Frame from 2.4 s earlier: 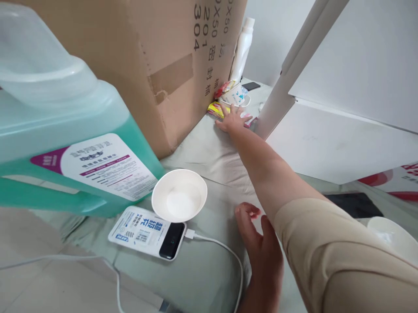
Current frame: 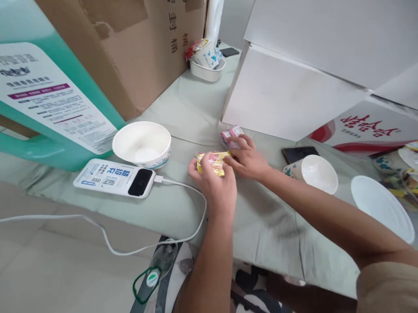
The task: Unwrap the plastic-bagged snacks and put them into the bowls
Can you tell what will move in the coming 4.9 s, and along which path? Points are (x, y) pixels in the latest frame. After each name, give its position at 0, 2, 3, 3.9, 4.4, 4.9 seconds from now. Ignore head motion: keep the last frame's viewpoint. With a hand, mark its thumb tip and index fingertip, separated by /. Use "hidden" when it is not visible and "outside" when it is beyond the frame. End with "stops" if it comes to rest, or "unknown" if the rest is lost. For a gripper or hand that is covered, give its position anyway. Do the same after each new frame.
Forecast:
yellow and pink snack packets: (212, 163) outside (363, 237) (368, 257) (378, 260) (383, 254)
blue and pink snack packets: (231, 136) (338, 221) stops
clear plastic wrap: (212, 163) outside (371, 240) (377, 260) (387, 261) (392, 263)
clear plastic wrap: (231, 136) (335, 221) stops
white utility knife: hidden outside (403, 262) outside stops
left hand: (224, 168)/(212, 153) outside/(386, 228) (375, 249)/(351, 223) (373, 260)/(364, 249) (383, 255)/(372, 254) unknown
right hand: (224, 157)/(228, 164) outside (400, 269)/(373, 240) (417, 272)/(400, 247) (417, 271)/(398, 264) outside

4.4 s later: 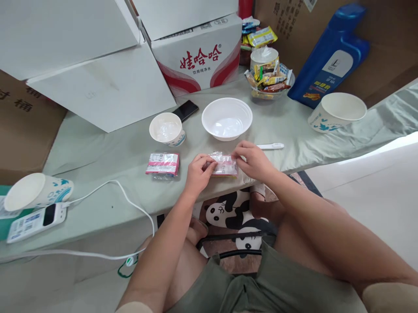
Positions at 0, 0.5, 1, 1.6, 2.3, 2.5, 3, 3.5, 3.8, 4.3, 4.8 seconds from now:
yellow and pink snack packets: (223, 165) (229, 159) (226, 159) (224, 160) (220, 163) (217, 162) (217, 167) (218, 168) (214, 169) (216, 167) (217, 164)
clear plastic wrap: (223, 163) (236, 160) (216, 158) (216, 158) (209, 160) (206, 158) (210, 166) (212, 172) (209, 171) (208, 167) (212, 164)
right hand: (239, 157)/(231, 161) (264, 146)/(253, 146) (240, 152)/(238, 155) (247, 143)/(239, 139) (225, 164)/(228, 158) (219, 173)/(222, 155) (214, 159)/(226, 158) (218, 176)/(221, 158) (218, 167)/(215, 163) (220, 175)/(217, 158) (218, 178)/(220, 158)

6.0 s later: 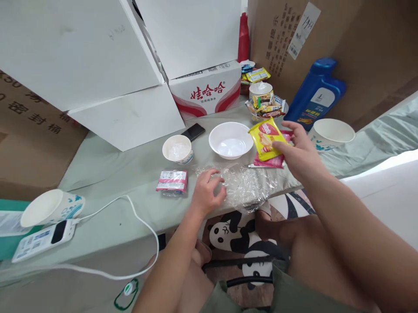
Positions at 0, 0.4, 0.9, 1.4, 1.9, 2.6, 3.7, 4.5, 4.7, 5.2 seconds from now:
yellow and pink snack packets: (268, 143) (229, 143) stops
clear plastic wrap: (242, 187) (242, 187) (222, 178) (224, 189) (221, 185) (225, 184) (225, 209) (225, 201) (227, 199) (228, 187)
left hand: (223, 187)/(224, 182) (228, 203)/(229, 204) (189, 178)/(184, 182) (194, 186)/(189, 189) (187, 171)/(182, 177) (193, 174)/(188, 178) (192, 176)/(198, 173) (219, 187)/(215, 183) (211, 182)/(210, 180) (215, 189)/(208, 177)
right hand: (268, 143)/(276, 125) (232, 134)/(231, 118) (247, 193)/(243, 177) (236, 192)/(231, 179) (263, 208)/(245, 182) (255, 172)/(258, 175) (248, 195)/(238, 196) (241, 188)/(237, 189) (243, 182)/(235, 177) (236, 185)/(240, 168)

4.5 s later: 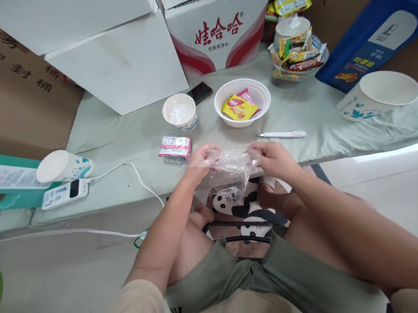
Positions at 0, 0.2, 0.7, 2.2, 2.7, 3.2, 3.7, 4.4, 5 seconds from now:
blue and pink snack packets: (175, 148) (175, 148) (175, 148) (175, 148) (175, 148) (175, 148) (175, 148) (171, 152) (208, 145)
clear plastic wrap: (230, 170) (232, 168) (235, 155) (237, 153) (227, 155) (210, 128) (196, 122) (181, 115) (181, 115)
clear plastic wrap: (175, 149) (175, 149) (175, 149) (175, 149) (175, 149) (175, 149) (175, 149) (173, 151) (209, 144)
left hand: (225, 154)/(220, 151) (216, 149)/(215, 147) (220, 155)/(213, 143) (218, 153)/(216, 143) (223, 155)/(224, 152) (186, 148)/(182, 144) (159, 148)/(156, 150) (167, 146)/(157, 141) (204, 153)/(189, 134)
right hand: (249, 156)/(244, 158) (253, 150)/(244, 144) (244, 153)/(250, 135) (241, 157)/(248, 164) (233, 154)/(234, 136) (212, 134)/(211, 133) (166, 128)/(176, 127) (201, 156)/(194, 152) (216, 162)/(211, 145)

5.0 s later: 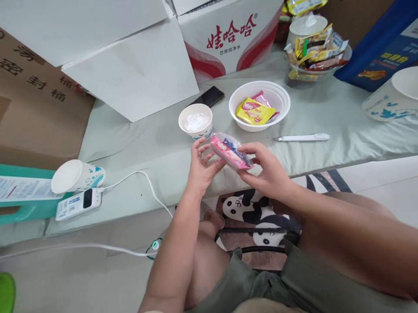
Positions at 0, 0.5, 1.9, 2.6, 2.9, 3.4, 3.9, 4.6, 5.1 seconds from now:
blue and pink snack packets: (230, 151) (232, 142) (225, 144) (249, 158) (247, 157) (246, 153) (248, 150) (248, 153) (242, 154)
clear plastic wrap: (230, 150) (233, 142) (227, 144) (250, 154) (248, 153) (244, 150) (236, 148) (244, 153) (241, 154)
white utility knife: (302, 137) (302, 137) (276, 152) (338, 139) stops
left hand: (226, 160)/(207, 139) (239, 142)/(232, 135) (224, 148)/(210, 139) (245, 157)/(244, 160) (248, 167)/(243, 157) (210, 146)/(208, 150) (211, 147)/(208, 144) (234, 156)/(233, 155) (231, 163)/(222, 175)
right hand: (240, 170)/(234, 152) (280, 157)/(268, 150) (279, 161)/(273, 164) (260, 159)/(244, 148) (269, 154)/(263, 158) (285, 155)/(281, 162) (265, 150)/(262, 152) (263, 142)/(257, 144) (244, 164)/(252, 155)

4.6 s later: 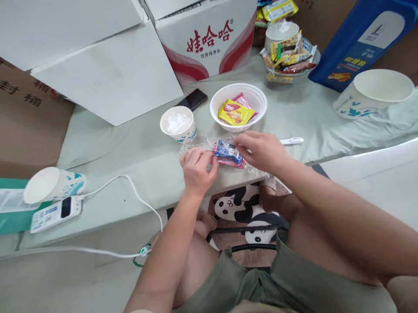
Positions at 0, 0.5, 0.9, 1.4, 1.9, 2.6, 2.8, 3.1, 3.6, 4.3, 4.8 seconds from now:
blue and pink snack packets: (228, 154) (224, 156) (222, 161) (231, 151) (255, 106) (232, 109) stops
clear plastic wrap: (223, 155) (220, 155) (217, 159) (220, 160) (230, 157) (226, 154) (224, 161) (229, 162) (234, 160) (227, 164) (227, 164)
left hand: (214, 157)/(214, 157) (211, 165)/(203, 177) (214, 176)/(207, 183) (207, 175)/(202, 181) (209, 176)/(202, 182) (213, 165)/(209, 174) (199, 160)/(201, 162) (210, 176)/(207, 171) (198, 169)/(185, 167) (185, 153)/(173, 152) (194, 154)/(187, 151)
right hand: (240, 143)/(236, 145) (226, 165)/(234, 155) (221, 164)/(229, 156) (232, 161)/(235, 147) (253, 98)/(262, 102) (239, 177)/(228, 165) (243, 179)/(242, 183) (256, 167)/(261, 168) (267, 142)/(290, 142) (263, 165)/(261, 139) (239, 183)/(227, 171)

